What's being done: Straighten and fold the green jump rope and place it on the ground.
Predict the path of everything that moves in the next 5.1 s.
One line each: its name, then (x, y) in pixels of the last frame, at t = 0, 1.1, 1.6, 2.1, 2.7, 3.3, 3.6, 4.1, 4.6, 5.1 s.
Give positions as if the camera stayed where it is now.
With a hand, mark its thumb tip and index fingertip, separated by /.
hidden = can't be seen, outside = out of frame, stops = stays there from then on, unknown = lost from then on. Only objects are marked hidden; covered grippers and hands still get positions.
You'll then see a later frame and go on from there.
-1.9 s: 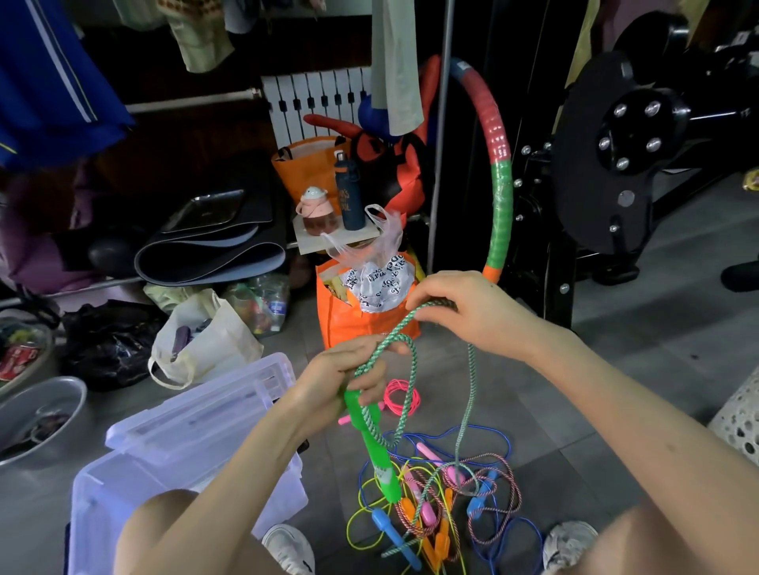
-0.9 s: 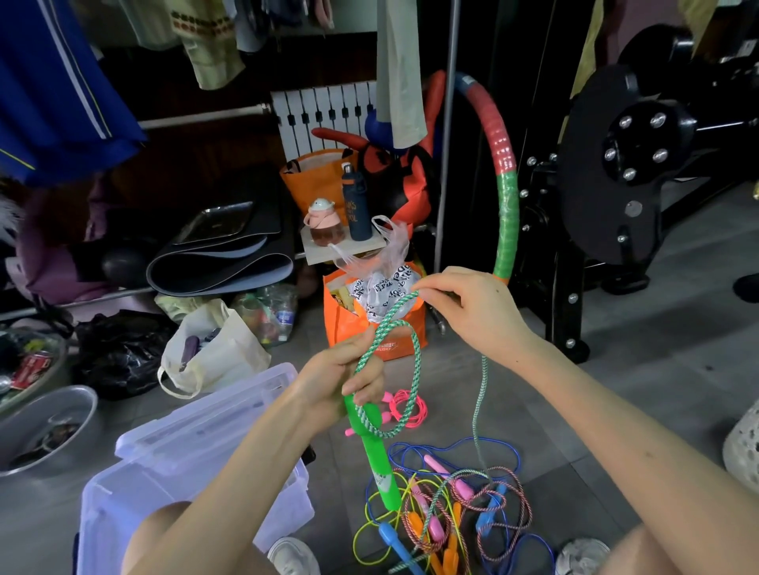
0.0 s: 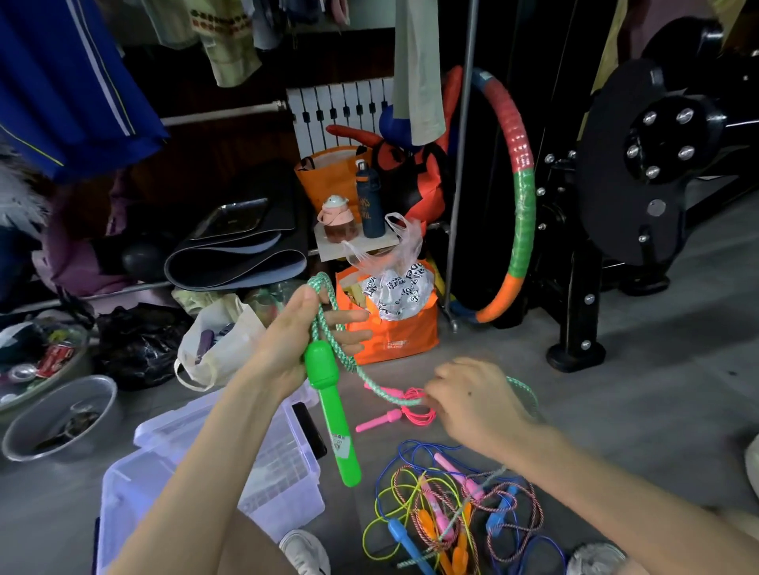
green jump rope: (334, 350) (374, 372) (388, 374) (288, 331) (344, 364) (385, 389) (371, 381) (342, 370) (327, 381) (360, 399)
left hand: (314, 287)/(329, 302) (368, 332)/(374, 338) (365, 335)/(378, 352) (263, 299)/(286, 301) (340, 321)/(347, 341) (379, 340)/(378, 364) (342, 320)/(364, 337) (326, 325)/(348, 333) (322, 336)/(333, 350) (368, 366)/(374, 391)
right hand: (440, 425)/(448, 414) (394, 304)/(384, 305) (394, 307)/(402, 337) (491, 381)/(492, 392) (354, 386)/(359, 388) (390, 334)/(387, 321) (462, 352)/(476, 362) (471, 230)/(483, 266) (462, 400)/(449, 378) (380, 376)/(377, 378)

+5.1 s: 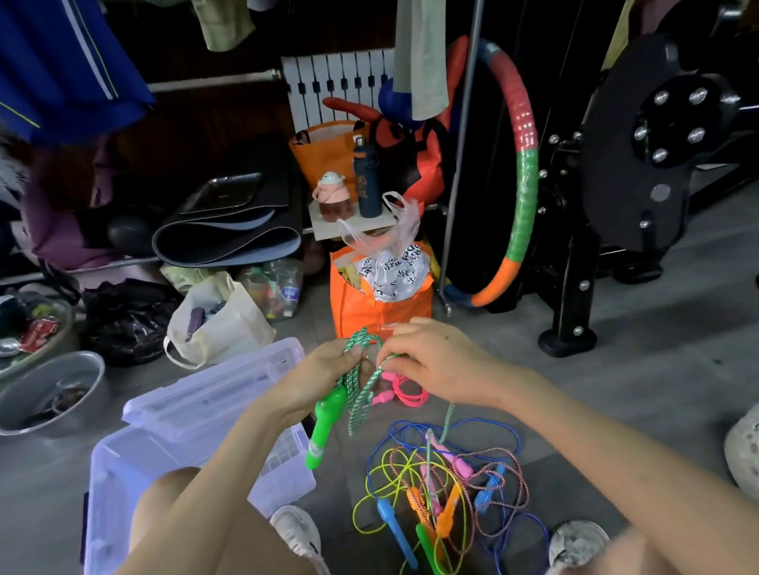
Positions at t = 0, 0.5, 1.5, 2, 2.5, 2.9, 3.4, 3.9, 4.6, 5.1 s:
green jump rope: (356, 379) (370, 380) (409, 370) (329, 316) (358, 338) (343, 343) (328, 330) (371, 347) (386, 362) (361, 335)
left hand: (364, 346)/(370, 371) (374, 345)/(369, 358) (393, 347)/(394, 359) (302, 294)/(299, 294) (336, 308)/(346, 316) (328, 312)/(348, 315) (320, 303)/(336, 308) (364, 322)/(369, 332) (379, 324)/(391, 336) (368, 293)/(358, 319)
right hand: (377, 356)/(374, 358) (395, 313)/(392, 317) (443, 366)/(441, 351) (499, 345)/(493, 362) (438, 273)/(439, 262) (406, 366)/(401, 368) (437, 401)/(428, 392) (356, 304)/(356, 314) (454, 316)/(457, 332) (446, 393)/(444, 401)

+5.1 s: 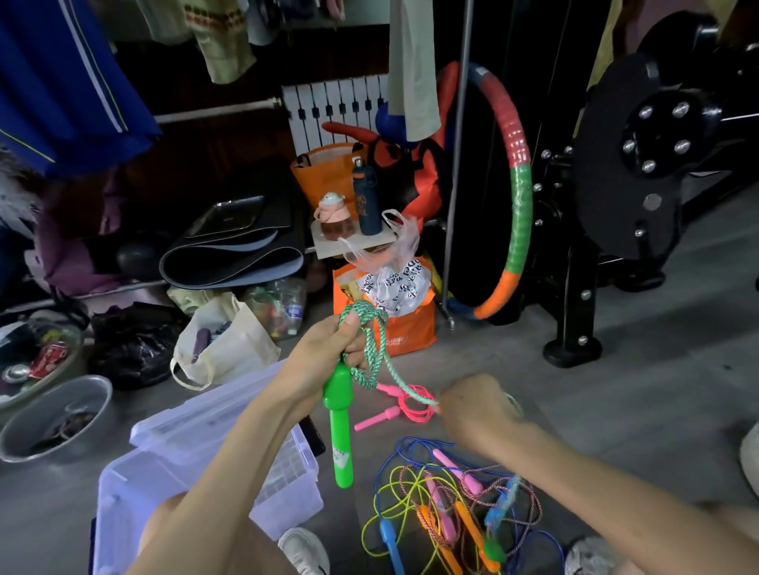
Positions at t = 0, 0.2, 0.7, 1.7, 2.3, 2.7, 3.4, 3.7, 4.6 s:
green jump rope: (363, 351) (358, 351) (367, 354) (396, 370) (333, 345) (336, 360) (389, 400) (392, 400) (395, 395)
left hand: (368, 309)/(359, 335) (372, 317)/(350, 346) (364, 316)/(372, 356) (360, 313)/(380, 341) (309, 301)/(319, 317) (338, 315)/(335, 345) (383, 340)/(384, 381) (382, 331)/(365, 383) (361, 347)/(376, 387)
right hand: (449, 406)/(447, 414) (395, 405)/(412, 408) (377, 367)/(382, 373) (459, 371)/(459, 373) (441, 355)/(438, 366) (390, 386)/(399, 403) (386, 342)/(394, 332) (395, 339)/(389, 337) (414, 359)/(427, 378)

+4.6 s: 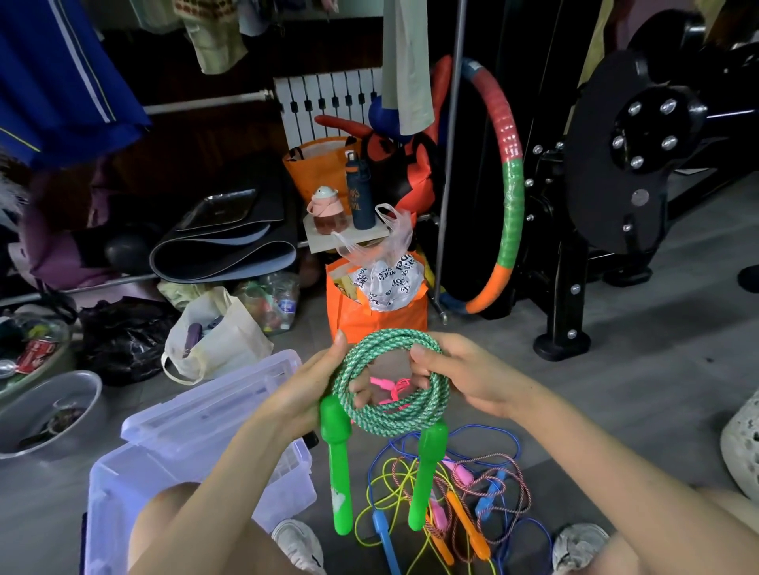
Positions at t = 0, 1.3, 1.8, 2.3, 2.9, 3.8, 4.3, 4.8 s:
green jump rope: (389, 384) (371, 389) (373, 383) (388, 368) (388, 337) (350, 360) (387, 361) (385, 359)
left hand: (355, 336)/(370, 377) (380, 333)/(347, 347) (385, 323)/(364, 342) (400, 311)/(387, 297) (371, 275)/(367, 279) (347, 298)/(312, 326) (393, 324)/(381, 325) (402, 325)/(383, 327)
right hand: (408, 349)/(420, 367) (464, 341)/(459, 337) (444, 290)/(441, 288) (408, 299)/(395, 308) (376, 352)/(396, 301) (498, 352)/(475, 324) (442, 312)/(427, 304) (460, 334)/(457, 297)

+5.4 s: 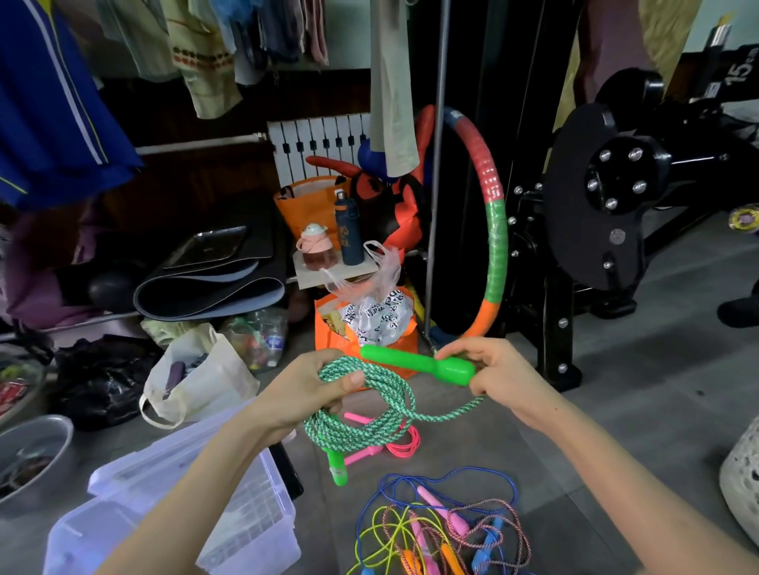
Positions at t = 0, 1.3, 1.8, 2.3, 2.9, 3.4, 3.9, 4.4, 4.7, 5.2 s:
green jump rope: (363, 405) (373, 372) (350, 355) (328, 355) (387, 365) (410, 356) (443, 372) (430, 386) (409, 388) (394, 383)
left hand: (371, 375)/(349, 381) (364, 331)/(365, 342) (331, 317)/(334, 336) (297, 308)/(305, 324) (400, 322)/(397, 311) (364, 320)/(381, 350) (369, 430)/(391, 408) (364, 359)/(366, 363) (380, 375)/(337, 346) (389, 379)/(348, 349)
right hand: (470, 389)/(435, 363) (375, 377)/(391, 316) (395, 393)/(400, 393) (466, 418)/(461, 424) (381, 357)/(392, 310) (418, 333)/(413, 332) (440, 348)/(440, 349) (429, 371)/(427, 371) (405, 372)/(403, 367) (394, 373)/(392, 370)

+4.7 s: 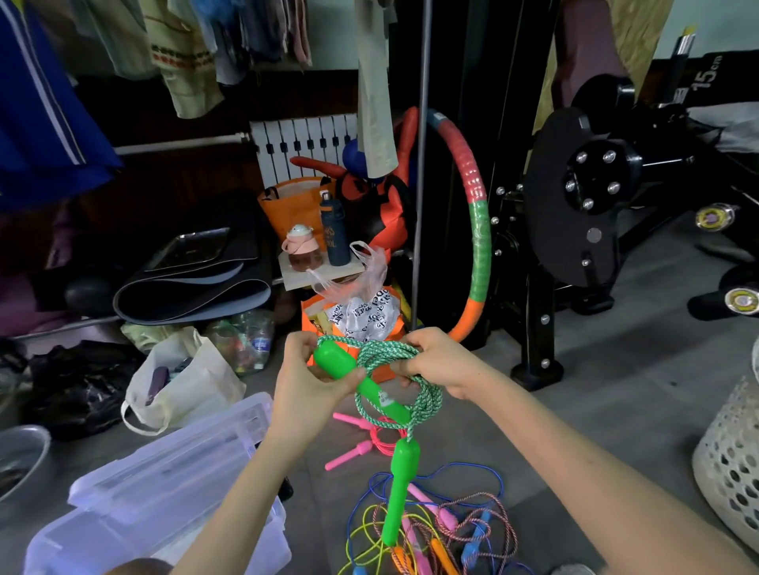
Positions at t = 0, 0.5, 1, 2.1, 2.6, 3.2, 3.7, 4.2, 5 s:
green jump rope: (397, 385) (383, 381) (393, 390) (403, 379) (412, 373) (425, 419) (436, 373) (415, 375) (432, 337)
left hand: (369, 373)/(326, 345) (378, 376)/(337, 348) (369, 364)/(370, 352) (350, 346)/(397, 359) (364, 356)/(387, 385) (353, 428)/(343, 430) (365, 444)/(359, 456) (373, 392)/(388, 423) (420, 383)/(401, 352)
right hand: (393, 370)/(391, 365) (382, 371)/(381, 368) (398, 368)/(398, 370) (405, 354)/(403, 356) (413, 351)/(414, 350) (438, 412)/(430, 395) (444, 343)/(441, 333) (418, 356)/(414, 340) (452, 312)/(440, 309)

